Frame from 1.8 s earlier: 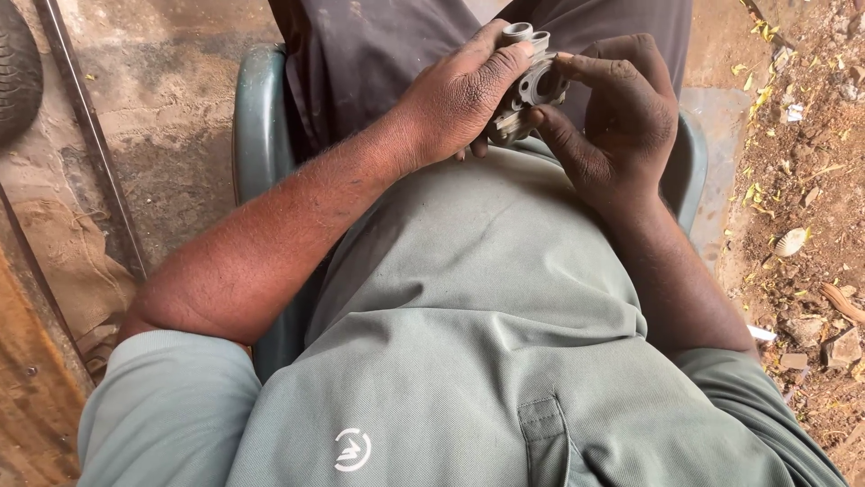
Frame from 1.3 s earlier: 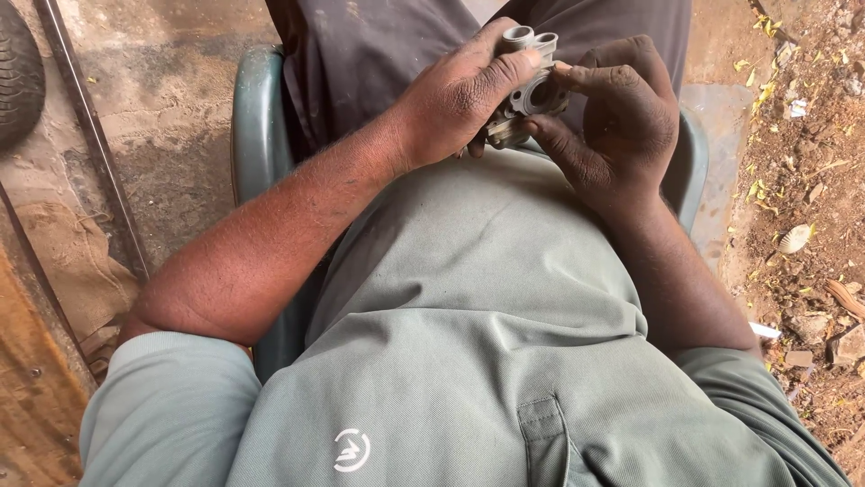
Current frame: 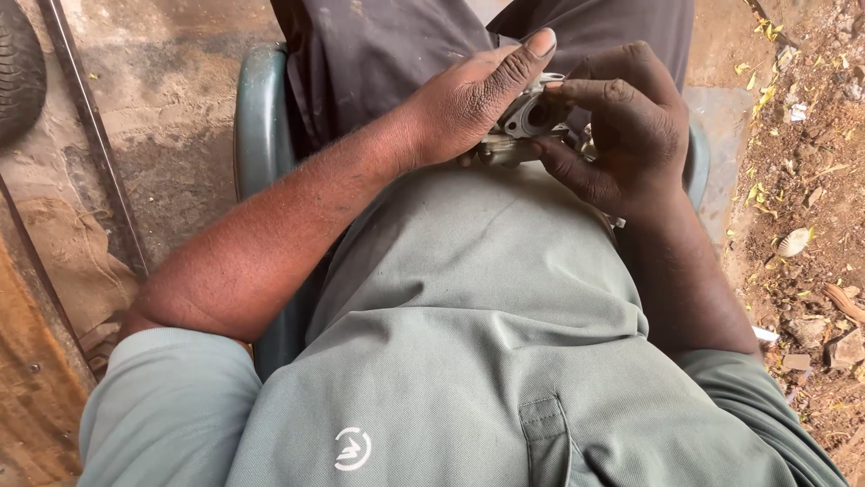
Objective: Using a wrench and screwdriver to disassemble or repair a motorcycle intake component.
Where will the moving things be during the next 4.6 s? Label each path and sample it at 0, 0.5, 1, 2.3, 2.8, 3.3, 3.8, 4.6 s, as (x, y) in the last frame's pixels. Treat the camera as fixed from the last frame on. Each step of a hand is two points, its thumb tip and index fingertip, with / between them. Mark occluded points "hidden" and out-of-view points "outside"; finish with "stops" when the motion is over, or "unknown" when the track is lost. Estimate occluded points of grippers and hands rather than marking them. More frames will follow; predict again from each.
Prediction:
grey metal intake component: (524, 115) (525, 114) (533, 101) (539, 79) (544, 73) (544, 72) (551, 60) (539, 67)
left hand: (542, 39)/(541, 93) (536, 46)/(534, 98) (558, 90)/(537, 84) (530, 50)/(539, 54) (529, 53)/(539, 42) (551, 73)/(538, 32) (567, 123)/(544, 16) (538, 110)/outside
right hand: (529, 139)/(555, 86) (542, 132)/(568, 80) (535, 120)/(593, 94) (517, 134)/(588, 43) (532, 139)/(597, 45) (536, 147)/(601, 43) (544, 134)/(610, 42) (569, 93)/(528, 24)

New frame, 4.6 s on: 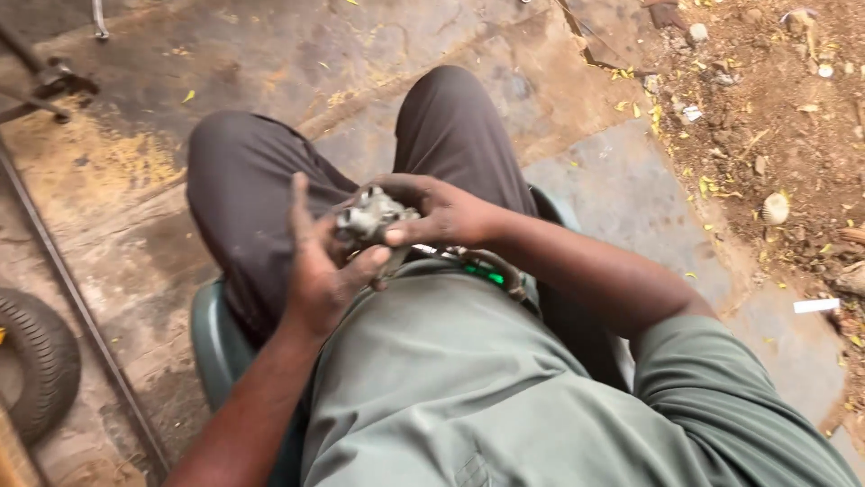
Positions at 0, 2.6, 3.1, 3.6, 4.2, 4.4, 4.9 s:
grey metal intake component: (372, 227) (390, 198) (375, 210) (382, 210) (368, 194) (363, 195) (361, 218)
right hand: (388, 243)/(352, 204) (389, 210)/(381, 173) (377, 228)/(359, 185) (378, 223)/(365, 191) (360, 193)/(362, 158) (357, 187)/(356, 162) (355, 221)/(346, 188)

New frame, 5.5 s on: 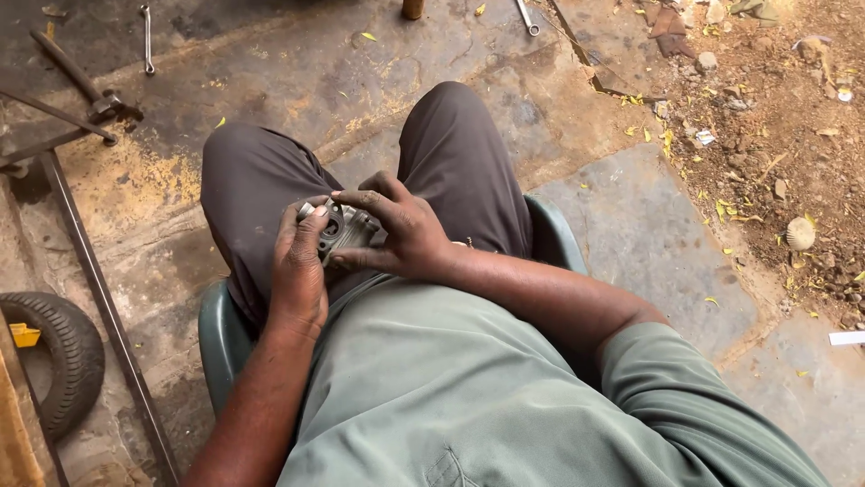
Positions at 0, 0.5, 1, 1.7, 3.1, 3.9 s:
grey metal intake component: (341, 233) (339, 232) (340, 230) (340, 227) (343, 215) (342, 216)
left hand: (316, 212)/(326, 202) (326, 217)/(326, 204) (325, 218)/(330, 202) (326, 216)/(335, 205) (309, 201)/(338, 181) (331, 203)/(342, 204)

